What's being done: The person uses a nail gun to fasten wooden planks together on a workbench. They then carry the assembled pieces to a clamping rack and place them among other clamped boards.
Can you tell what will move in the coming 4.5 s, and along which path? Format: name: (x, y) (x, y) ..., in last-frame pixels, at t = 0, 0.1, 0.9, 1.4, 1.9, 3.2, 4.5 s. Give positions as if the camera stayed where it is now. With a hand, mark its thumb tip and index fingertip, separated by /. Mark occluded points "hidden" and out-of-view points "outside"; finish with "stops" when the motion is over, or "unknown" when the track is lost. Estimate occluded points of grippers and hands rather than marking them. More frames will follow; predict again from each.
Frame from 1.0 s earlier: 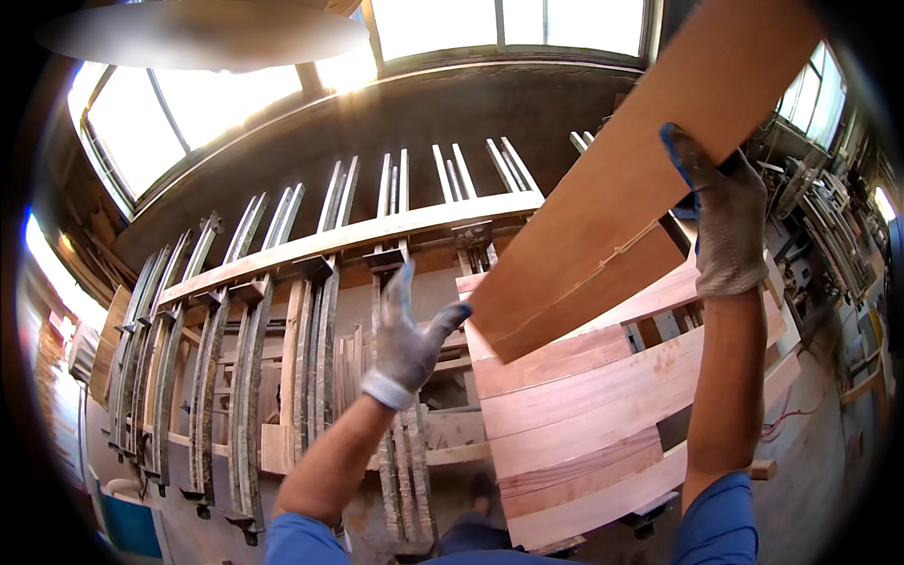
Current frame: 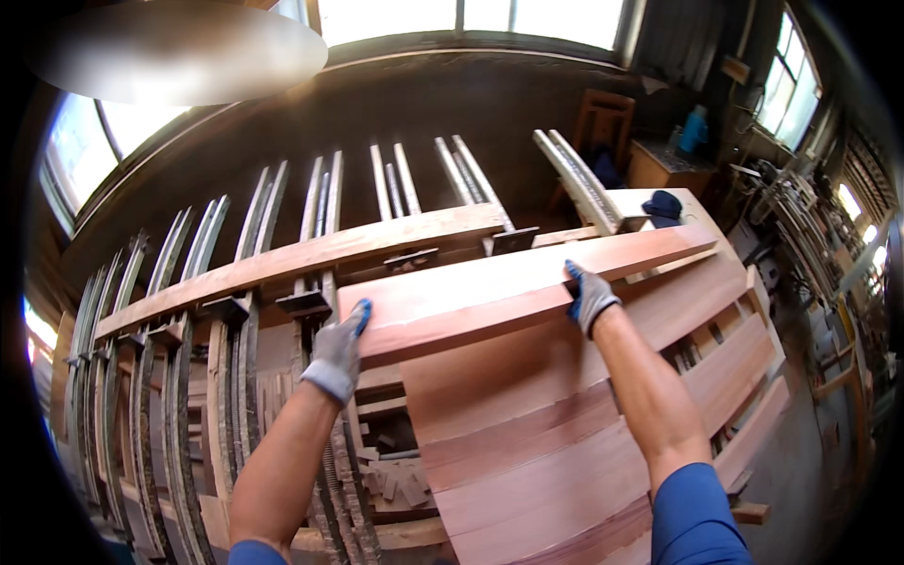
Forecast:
joined long and short wooden planks: (537, 287) (522, 280) (519, 267) (530, 267) (539, 262) stops
left hand: (358, 305)/(363, 311) (367, 291)/(371, 299) (385, 271)/(389, 289) (393, 273)/(390, 298) (373, 350)/(359, 354) (502, 549)/(461, 508) (505, 549)/(464, 509)
right hand: (563, 258)/(553, 267) (563, 251)/(555, 258) (561, 245)/(558, 249) (562, 267)/(570, 270) (653, 547)/(651, 544) outside outside

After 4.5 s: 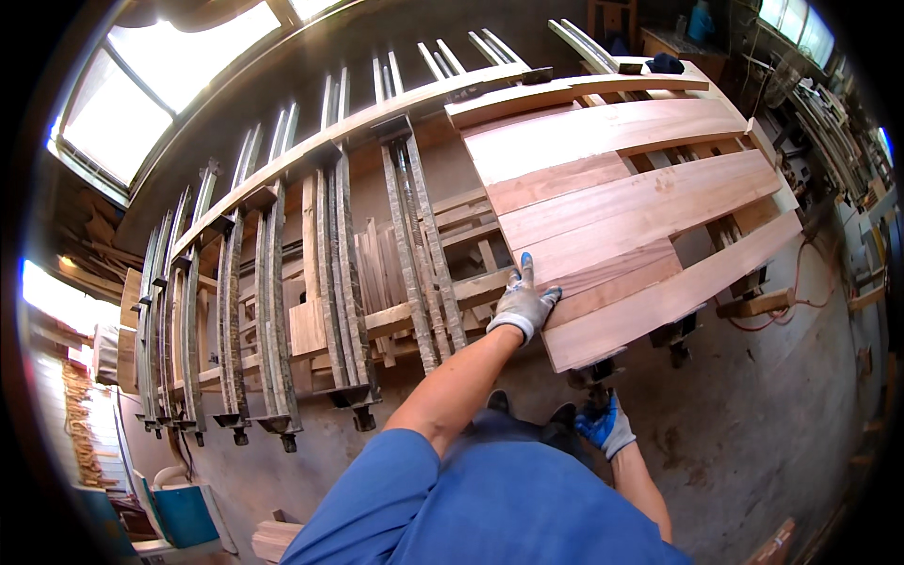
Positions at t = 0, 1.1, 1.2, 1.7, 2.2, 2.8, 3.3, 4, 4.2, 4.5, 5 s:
long metal bar clamp: (417, 226) (417, 226) (419, 235) (385, 246) stops
black clamp screw with end nut: (599, 397) (600, 393) (601, 394) (599, 398) (595, 399) (602, 399) (601, 397) (602, 401) (594, 406) (581, 388) (581, 388)
left hand: (558, 290)/(522, 256) (510, 387)/(498, 365) (491, 394)/(484, 384) (398, 416)/(398, 408) (517, 378)/(514, 344) (559, 336)/(553, 296) (564, 338)/(556, 298) (568, 336)/(560, 298) (562, 340)/(556, 300) (545, 340)/(542, 302) (536, 338)/(537, 300)
right hand: (610, 387)/(594, 396) (592, 397)/(603, 397) (592, 397)/(608, 397) (607, 389)/(588, 399) (605, 391)/(590, 399) (592, 401)/(599, 402) (594, 404)/(606, 406) (608, 396)/(603, 407) (596, 402)/(593, 407) (640, 393)/(623, 401) (674, 359)/(664, 363)

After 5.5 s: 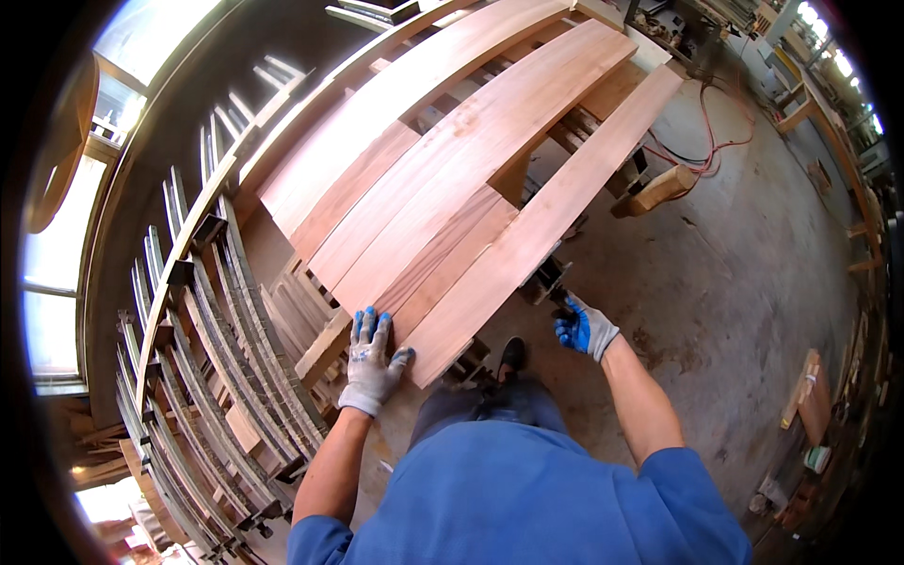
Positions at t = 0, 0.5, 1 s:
right hand: (565, 297)/(555, 309) (585, 292)/(564, 309) (573, 295)/(561, 315)

